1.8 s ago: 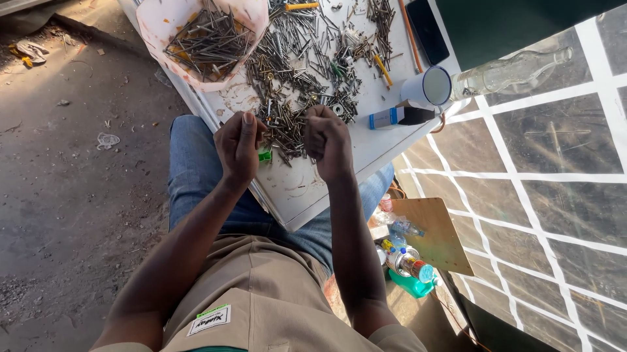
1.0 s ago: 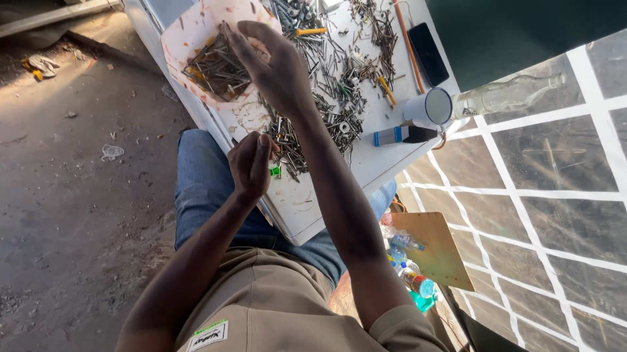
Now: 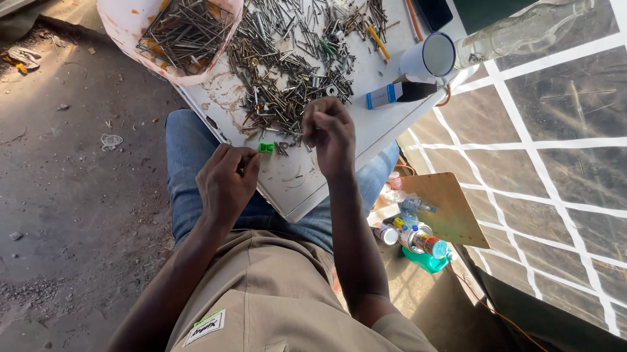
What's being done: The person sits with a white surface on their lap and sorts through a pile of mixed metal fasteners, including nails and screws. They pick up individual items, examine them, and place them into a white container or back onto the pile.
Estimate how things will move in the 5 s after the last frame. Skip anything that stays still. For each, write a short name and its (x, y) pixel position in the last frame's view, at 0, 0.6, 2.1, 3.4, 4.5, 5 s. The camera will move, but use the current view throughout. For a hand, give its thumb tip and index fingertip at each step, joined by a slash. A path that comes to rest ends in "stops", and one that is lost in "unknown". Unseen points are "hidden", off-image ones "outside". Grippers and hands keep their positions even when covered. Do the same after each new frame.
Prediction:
yellow plastic stick: (378, 41) (378, 41) (378, 41) (378, 41) (394, 49) (355, 70)
cluster of rusty fasteners: (373, 16) (373, 16) (373, 16) (382, 25) (363, 47) (304, 49)
left hand: (258, 152)/(253, 153) (280, 126)/(279, 118) (159, 122)/(147, 126) (397, 8)/outside (398, 65)/(406, 44) (347, 58)/(343, 43)
right hand: (314, 115)/(315, 114) (340, 130)/(333, 139) (336, 132)/(334, 145) (359, 123)/(354, 133) (357, 122)/(348, 131) (349, 121)/(342, 129)

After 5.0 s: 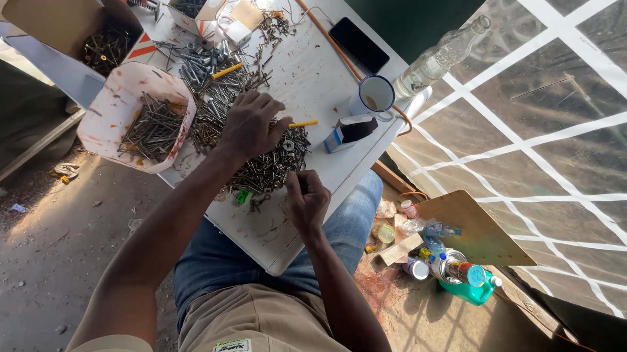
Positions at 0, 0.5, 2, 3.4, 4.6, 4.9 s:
cluster of rusty fasteners: (251, 119) (245, 129) (235, 143) stops
left hand: (288, 118)/(282, 106) (268, 125)/(268, 121) (198, 163)/(213, 158) (203, 162)/(214, 163) (215, 161)/(217, 167) (214, 163)/(217, 168)
right hand: (293, 173)/(289, 180) (289, 173)/(288, 182) (272, 157)/(275, 157) (275, 169)/(270, 169) (280, 171)/(272, 175) (274, 175)/(263, 181)

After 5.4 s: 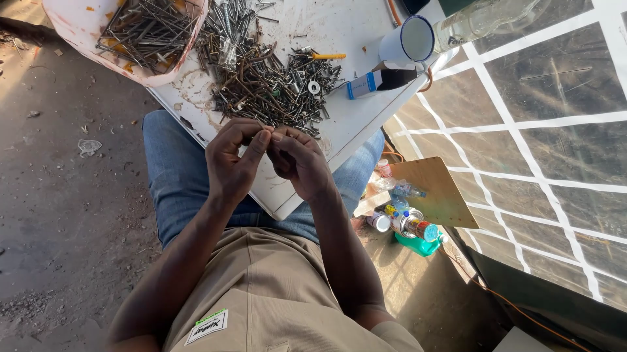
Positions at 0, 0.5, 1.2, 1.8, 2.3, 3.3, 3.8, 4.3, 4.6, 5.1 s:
small bunch of dark nails: hidden (234, 142) (232, 155) (213, 155) (222, 156) (217, 154) (218, 153) (218, 156) (217, 156) hidden
bunch of rusty nails: (278, 149) (285, 148) (286, 154) (292, 133) (297, 114) (294, 116) (293, 117) (288, 112) (284, 109) (278, 104)
left hand: (262, 127)/(265, 127) (244, 146)/(248, 132) (232, 147)/(237, 144) (209, 138)/(219, 148) (209, 129)/(229, 136) (204, 129)/(225, 137) (205, 129)/(224, 138) (203, 129)/(224, 140) (203, 130)/(223, 139) (237, 94)/(232, 110)
right hand: (278, 135)/(268, 139) (328, 127)/(269, 118) (314, 130)/(272, 130) (260, 98)/(258, 96) (289, 87)/(283, 86) (262, 100)/(264, 98) (291, 100)/(280, 98) (241, 81)/(255, 83) (245, 86)/(247, 87) (275, 78)/(271, 77)

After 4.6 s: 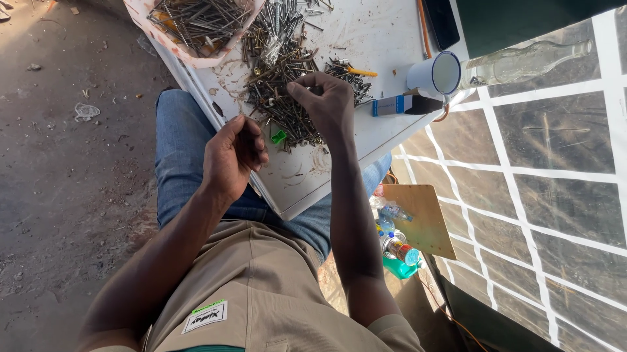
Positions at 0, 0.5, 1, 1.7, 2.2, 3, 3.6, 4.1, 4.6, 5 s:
small bunch of dark nails: (247, 147) hidden hidden (223, 124) (236, 116) (258, 102) (242, 110) stops
bunch of rusty nails: (324, 114) (321, 108) hidden hidden (348, 109) (343, 107) (339, 106) (338, 109) (337, 112) (332, 106)
left hand: (239, 119)/(256, 131) (279, 91)/(269, 105) (260, 98)/(259, 112) (224, 107)/(227, 112) (265, 74)/(269, 71) (261, 93)/(266, 92) (246, 95)/(256, 95) stops
right hand: (290, 85)/(292, 86) (325, 83)/(319, 82) (302, 82)/(302, 85) (285, 90)/(282, 85) (348, 98)/(345, 96) (298, 95)/(302, 91) (342, 98)/(337, 90) (292, 104)/(294, 102) (334, 101)/(332, 100) (287, 82)/(295, 84)

